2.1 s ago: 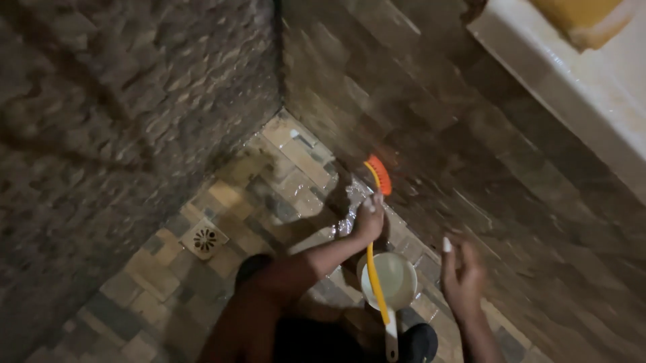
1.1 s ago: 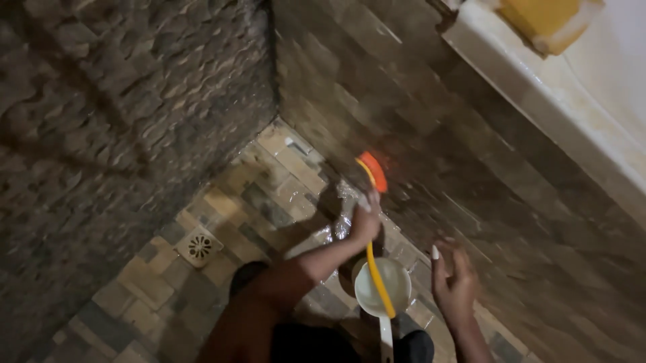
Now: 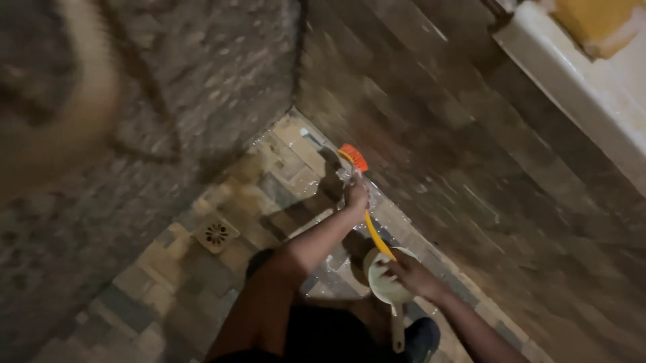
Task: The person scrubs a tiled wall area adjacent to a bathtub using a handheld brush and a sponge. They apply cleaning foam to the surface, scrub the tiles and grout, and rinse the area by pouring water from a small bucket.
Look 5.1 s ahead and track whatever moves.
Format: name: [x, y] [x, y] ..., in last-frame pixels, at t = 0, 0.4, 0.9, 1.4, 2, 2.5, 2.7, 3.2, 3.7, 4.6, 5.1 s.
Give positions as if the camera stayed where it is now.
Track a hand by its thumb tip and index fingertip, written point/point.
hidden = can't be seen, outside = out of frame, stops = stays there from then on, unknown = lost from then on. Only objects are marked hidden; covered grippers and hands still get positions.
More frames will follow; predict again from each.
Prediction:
yellow long-handled brush with orange bristles: [363, 204] [327, 165] [307, 153] [340, 168] [360, 175] [356, 170] [317, 196] [316, 230] [320, 230] [317, 237] [316, 237]
left hand: [356, 171]/[366, 185] [305, 170]/[317, 174] [299, 181]/[310, 179] [292, 181]/[301, 179] [288, 186]/[299, 184] [301, 194]/[310, 192] [325, 200]/[325, 199] [326, 222]/[327, 223] [329, 218]/[330, 221] [327, 223]/[328, 227] [325, 224]/[329, 227]
right hand: [387, 256]/[383, 249] [333, 197]/[330, 204] [312, 183]/[316, 181] [347, 196]/[352, 198] [370, 198]/[379, 201] [358, 189]/[370, 198] [337, 233]/[345, 231] [387, 266]/[380, 259] [429, 214]/[417, 204] [419, 215]/[412, 206] [396, 245]/[393, 243]

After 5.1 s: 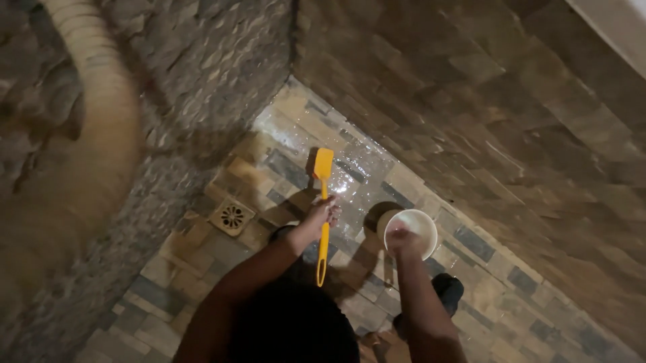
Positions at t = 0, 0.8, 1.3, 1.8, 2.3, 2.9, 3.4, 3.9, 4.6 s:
yellow long-handled brush with orange bristles: [325, 213] [324, 214] [326, 211] [323, 202] [322, 204] [313, 194] [328, 168] [305, 136] [319, 123]
left hand: [333, 199]/[337, 201] [330, 200]/[335, 200] [332, 195]/[333, 195] [325, 187]/[328, 189] [322, 190]/[329, 190] [313, 174]/[319, 180] [326, 154]/[335, 157] [303, 162]/[315, 163] [306, 125]/[312, 119]
right hand: [407, 213]/[403, 211] [405, 218]/[395, 213] [365, 137]/[368, 110] [366, 131]/[349, 113] [328, 122]/[318, 100] [314, 142]/[311, 128] [331, 186]/[325, 174] [308, 142]/[300, 144] [313, 127]/[309, 129]

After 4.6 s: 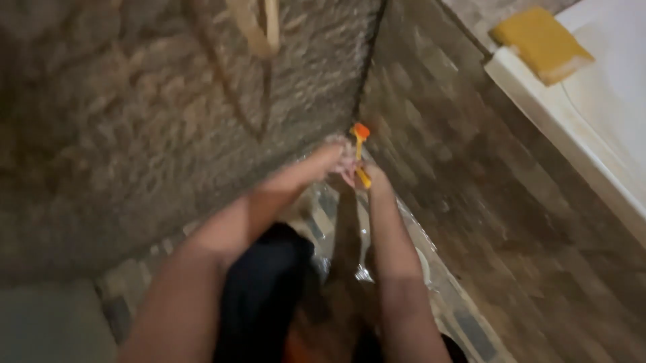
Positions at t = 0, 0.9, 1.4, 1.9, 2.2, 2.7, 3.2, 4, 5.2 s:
yellow long-handled brush with orange bristles: [359, 156] [351, 153] [357, 150] [362, 146] [361, 143] [365, 143] [356, 142] [356, 135] [342, 191]
left hand: [349, 150]/[355, 148] [344, 151]/[344, 143] [341, 147]/[340, 140] [341, 145]/[344, 137] [341, 148]/[344, 144] [338, 147]/[343, 142] [338, 148]/[341, 145] [328, 143]/[326, 133] [333, 128]/[332, 115]
right hand: [354, 159]/[351, 159] [347, 161]/[343, 161] [351, 147]/[349, 148] [363, 135]/[362, 136] [361, 133]/[359, 132] [362, 123]/[364, 126] [359, 129]/[360, 131] [360, 125]/[359, 124] [337, 164]/[334, 162]

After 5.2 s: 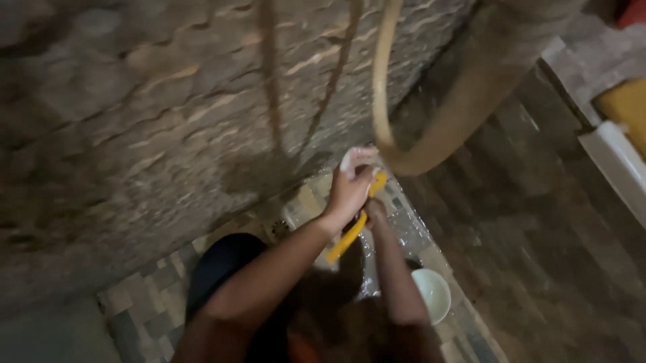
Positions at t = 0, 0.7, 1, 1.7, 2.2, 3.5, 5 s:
yellow long-handled brush with orange bristles: [361, 219] [400, 211] [382, 194] [397, 211] [401, 175] [379, 178] [372, 181]
left hand: [372, 170]/[373, 155] [358, 201]/[359, 200] [342, 221]/[349, 219] [329, 208]/[336, 205] [329, 202]/[335, 197] [327, 200]/[337, 199] [370, 188]/[374, 198]
right hand: [359, 189]/[356, 186] [394, 228]/[398, 227] [379, 206]/[384, 210] [387, 214]/[390, 225] [392, 190]/[388, 190] [379, 186]/[371, 195] [377, 175]/[368, 170]

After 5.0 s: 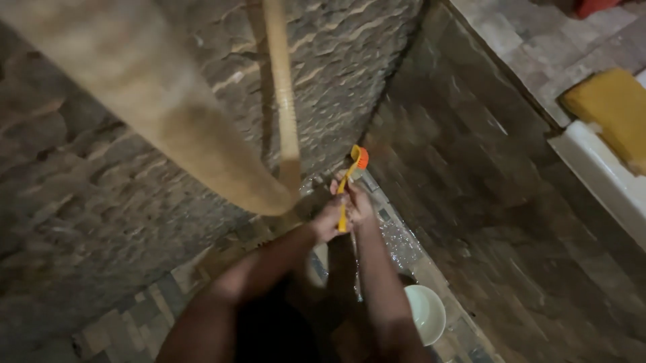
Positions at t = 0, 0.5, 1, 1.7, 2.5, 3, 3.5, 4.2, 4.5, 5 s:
yellow long-handled brush with orange bristles: [344, 187] [375, 173] [376, 151] [382, 149] [376, 155] [382, 157] [380, 158] [377, 154] [377, 161] [368, 170]
left hand: [343, 194]/[349, 204] [346, 198]/[358, 217] [316, 168]/[318, 160] [321, 159]/[323, 149] [331, 162]/[331, 153] [337, 163]/[338, 153] [342, 168]/[344, 156] [311, 167]/[315, 152] [299, 168]/[309, 157] [288, 154]/[297, 147]
right hand: [349, 180]/[339, 176] [368, 160]/[363, 155] [372, 140]/[362, 136] [375, 130]/[368, 129] [384, 134]/[384, 136] [384, 137]/[379, 131] [380, 134]/[376, 135] [375, 137]/[374, 134] [374, 144]/[374, 143] [368, 152]/[371, 156]

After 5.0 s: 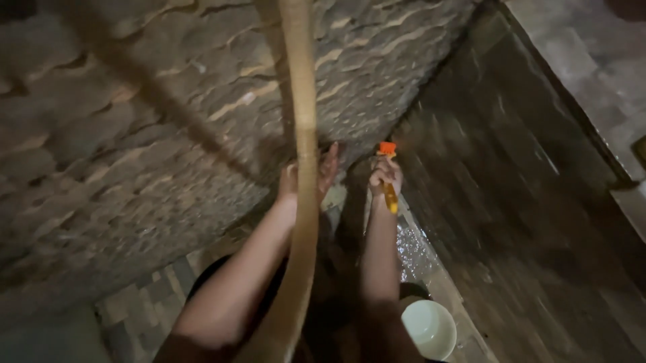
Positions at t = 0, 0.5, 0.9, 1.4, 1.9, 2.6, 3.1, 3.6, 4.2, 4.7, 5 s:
yellow long-handled brush with orange bristles: [388, 178] [385, 168] [388, 190] [361, 257] [322, 299] [327, 290] [325, 299] [318, 306] [321, 307] [317, 307] [322, 312]
white plastic water mug with handle: [428, 329] [428, 329] [428, 329] [428, 329] [428, 329] [428, 329] [417, 332] [411, 277] [418, 312] [443, 290] [442, 337]
left hand: [306, 159]/[316, 153] [317, 159]/[323, 155] [339, 188]/[344, 176] [365, 267]/[353, 258] [322, 310]/[327, 310] [334, 297]/[332, 299] [331, 304]/[332, 309] [328, 307]/[326, 315] [327, 307]/[330, 314] [322, 312]/[324, 310] [331, 320]/[333, 321]
right hand: [390, 160]/[392, 164] [391, 156]/[387, 154] [389, 164]/[389, 168] [378, 224]/[374, 219] [427, 324]/[418, 310] [484, 263]/[483, 236] [417, 349]/[422, 351] [407, 288]/[399, 284] [396, 319]/[393, 324] [408, 307]/[409, 308] [412, 350]/[406, 354]

